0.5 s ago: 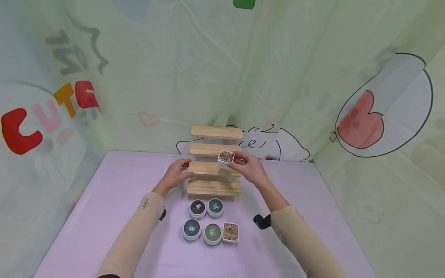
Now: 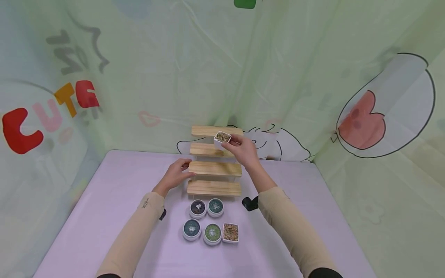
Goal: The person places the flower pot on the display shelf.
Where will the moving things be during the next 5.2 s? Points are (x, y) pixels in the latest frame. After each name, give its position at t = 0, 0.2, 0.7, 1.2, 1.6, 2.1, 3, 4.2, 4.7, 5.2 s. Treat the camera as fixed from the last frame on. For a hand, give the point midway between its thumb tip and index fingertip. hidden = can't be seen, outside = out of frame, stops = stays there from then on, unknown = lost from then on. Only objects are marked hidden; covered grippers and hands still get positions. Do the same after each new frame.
square white pot with olive-brown gravel: (222, 140) (219, 134) (214, 129) (211, 128) stops
right hand: (236, 140) (232, 134) (227, 129) (225, 127) (224, 125) (225, 125) (236, 142) (244, 190) (243, 214) (244, 229)

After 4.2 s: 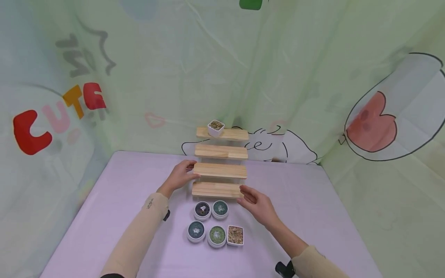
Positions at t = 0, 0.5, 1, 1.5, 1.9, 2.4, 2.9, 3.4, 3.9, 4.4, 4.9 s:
square white pot with tan gravel: (236, 236) (236, 236) (235, 235) (236, 236) (235, 235) (237, 219) (241, 188) (244, 164) (243, 148) (240, 136) (238, 131)
right hand: (249, 193) (247, 217) (248, 233) (250, 235) (250, 235) (251, 218) (256, 189) (259, 165) (257, 148) (254, 136) (252, 131)

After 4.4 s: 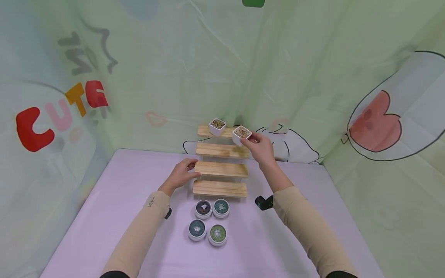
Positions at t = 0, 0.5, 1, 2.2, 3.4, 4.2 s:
right hand: (255, 135) (253, 130) (252, 128) (255, 132) (247, 178) (240, 205)

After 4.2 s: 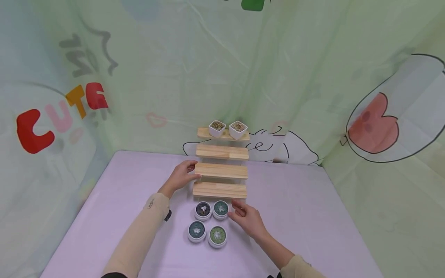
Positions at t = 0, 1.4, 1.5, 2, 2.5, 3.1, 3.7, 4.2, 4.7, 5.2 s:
round white pot with teal filling: (220, 209) (221, 209) (221, 209) (222, 209) (222, 203) (224, 185) (227, 168) (227, 156) (223, 150) (218, 149)
right hand: (240, 206) (233, 210) (233, 210) (234, 210) (236, 203) (237, 187) (240, 170) (240, 156) (235, 151) (230, 149)

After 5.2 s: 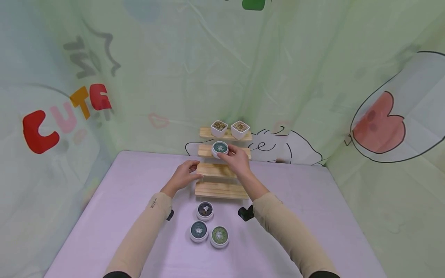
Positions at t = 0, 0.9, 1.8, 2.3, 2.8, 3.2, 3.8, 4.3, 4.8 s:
right hand: (232, 149) (229, 147) (234, 151) (240, 169) (239, 196) (237, 217) (234, 233) stops

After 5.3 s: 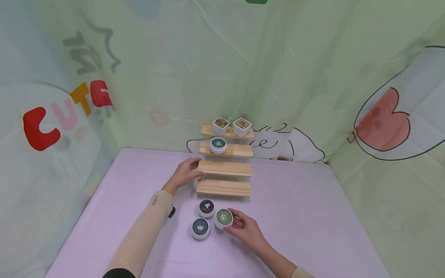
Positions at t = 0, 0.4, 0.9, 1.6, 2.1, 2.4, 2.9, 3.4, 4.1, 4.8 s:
round white pot with green filling: (223, 219) (226, 203) (235, 183) (243, 155) (241, 146) stops
right hand: (236, 218) (239, 203) (247, 184) (255, 155) (253, 146) (252, 146) (252, 145) (253, 145) (257, 162) (242, 188)

